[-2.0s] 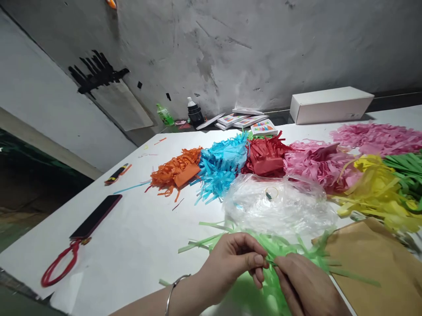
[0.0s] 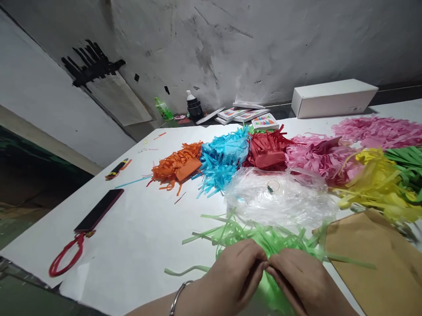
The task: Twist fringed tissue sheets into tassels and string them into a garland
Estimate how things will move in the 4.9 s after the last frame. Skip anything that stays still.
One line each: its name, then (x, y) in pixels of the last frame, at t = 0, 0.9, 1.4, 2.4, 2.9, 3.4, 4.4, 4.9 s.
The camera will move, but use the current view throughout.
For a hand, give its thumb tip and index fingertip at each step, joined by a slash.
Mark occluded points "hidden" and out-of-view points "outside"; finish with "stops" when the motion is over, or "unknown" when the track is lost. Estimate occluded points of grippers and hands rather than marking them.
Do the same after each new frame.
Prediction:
light green tissue tassel: (264, 250) (190, 206) stops
light green tissue tassel: (258, 300) (252, 263) (257, 273) (256, 275) (259, 287) (251, 278) (243, 271) (245, 279)
left hand: (260, 263)/(263, 271) (220, 272)/(225, 248) outside/(257, 257) (248, 311)/(258, 298) (234, 311)/(248, 303) (242, 308)/(252, 298) (229, 268)/(227, 281) (235, 283)/(243, 286)
right hand: (274, 267)/(270, 276) (289, 301)/(264, 288) (273, 280)/(270, 256) outside/(264, 299) (306, 298)/(290, 278) unknown

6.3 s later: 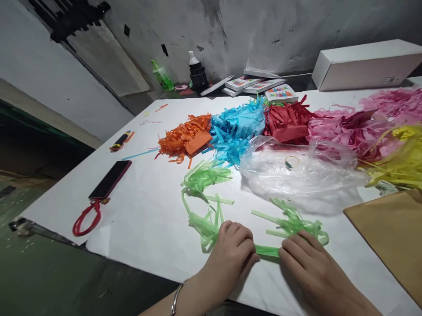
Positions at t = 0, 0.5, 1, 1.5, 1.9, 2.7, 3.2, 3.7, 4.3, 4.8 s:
light green tissue tassel: (266, 251) (272, 252) (266, 250) (262, 247) (275, 253) (274, 248) (302, 276) (295, 226) (297, 206) (298, 203)
left hand: (257, 249)/(253, 256) (252, 241)/(251, 249) (254, 246)/(260, 251) (255, 245)/(259, 253) (257, 246)/(259, 254) (268, 248)/(268, 255) (328, 258)/(301, 251) (314, 193)/(301, 204) (280, 171)/(287, 174) (297, 169)/(293, 168)
right hand: (292, 256)/(277, 259) (299, 252)/(295, 261) (279, 255)/(274, 265) (275, 255)/(266, 263) (311, 257)/(296, 259) (295, 257)/(284, 260) (320, 253)/(313, 248) (312, 210)/(304, 222) (295, 176)/(296, 188) (300, 172)/(295, 184)

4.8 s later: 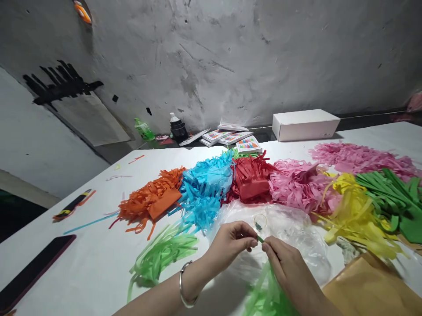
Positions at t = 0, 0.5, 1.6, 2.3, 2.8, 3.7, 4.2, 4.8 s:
light green tissue tassel: (267, 290) (269, 305) (164, 301) (164, 301) hidden hidden hidden hidden
stack of yellow fringed tissue sheets: (355, 214) (355, 214) (355, 214) (355, 214) (377, 207) (388, 199) (391, 201) (386, 208)
left hand: (260, 242)/(258, 238) (259, 261)/(263, 257) (129, 277)/(129, 259) (359, 246)/(362, 235) (390, 240)/(402, 206) (360, 180)/(368, 175) (393, 186)/(390, 185) (385, 186)/(382, 185)
right hand: (264, 245)/(264, 259) (259, 261)/(266, 279) outside/(338, 300) (412, 289)/(389, 262) (408, 203)/(390, 207) outside (395, 215)/(385, 210) (409, 210)/(400, 211)

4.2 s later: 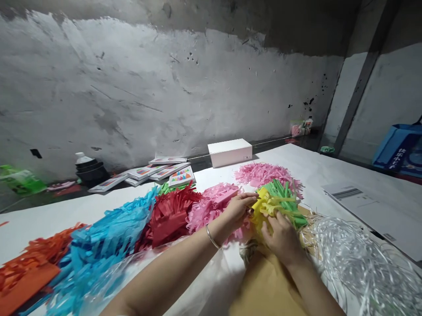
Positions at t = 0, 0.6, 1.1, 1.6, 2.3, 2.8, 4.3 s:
stack of yellow fringed tissue sheets: (267, 209) (266, 215) (266, 214) (266, 214) (264, 211) (266, 212) (297, 221)
left hand: (260, 199)/(260, 197) (258, 199)/(257, 199) (260, 201)/(259, 201) (262, 203)/(263, 202) (262, 220)/(266, 218) (262, 221)/(266, 218) (208, 161)/(209, 159)
right hand: (265, 220)/(264, 217) (271, 214)/(271, 216) (260, 219)/(262, 214) (266, 215)/(265, 217) (269, 218)/(267, 219) (275, 220)/(270, 215) (316, 210)/(314, 210)

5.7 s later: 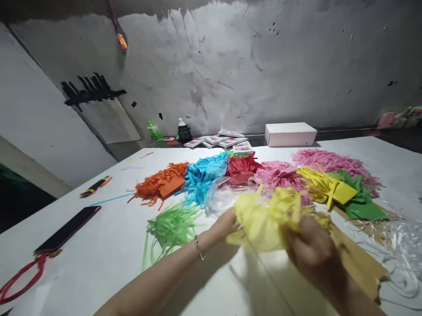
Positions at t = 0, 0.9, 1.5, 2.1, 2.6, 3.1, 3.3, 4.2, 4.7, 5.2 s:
yellow fringed tissue sheet: (260, 226) (221, 269) (214, 287) (201, 287) (211, 294) (219, 283) (222, 283) (216, 284) (213, 281) (215, 293)
yellow fringed tissue sheet: hidden (242, 216) (228, 234) (214, 220) stops
left hand: (245, 220)/(249, 211) (197, 283)/(199, 297) outside (178, 306)/(192, 281) (200, 310)/(205, 274) (203, 279)/(204, 287) (206, 276)/(204, 283) (200, 283)/(202, 292) (207, 286)/(205, 278) (204, 291)/(202, 301)
right hand: (285, 231)/(280, 233) (253, 243)/(248, 236) (238, 264)/(231, 263) (231, 306)/(218, 295) outside (234, 285)/(231, 288) (236, 276)/(235, 270) (234, 284)/(230, 295) (223, 288)/(218, 293) (234, 297)/(224, 299)

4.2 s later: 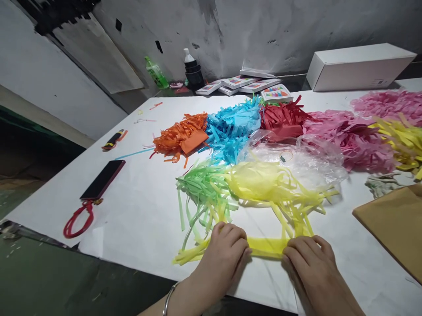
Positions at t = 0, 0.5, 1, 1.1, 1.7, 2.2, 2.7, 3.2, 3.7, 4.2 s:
yellow fringed tissue sheet: (266, 248) (261, 244) (267, 257) (268, 256) (263, 255) (270, 260) (270, 259) (272, 286) (298, 273) hidden
left hand: (248, 245)/(250, 252) (253, 245)/(250, 238) (254, 254)/(252, 261) (251, 252)/(251, 259) (253, 252)/(254, 258) (258, 255)/(255, 261) (259, 257)/(258, 264) (287, 282)/(282, 284) (314, 253)/(301, 252) (297, 176)/(294, 182)
right hand: (290, 252)/(283, 259) (278, 256)/(269, 256) (293, 266)/(278, 263) (299, 266)/(284, 263) (276, 258)/(272, 265) (299, 268)/(283, 266) (290, 265)/(275, 261) (301, 286)/(281, 271) unknown

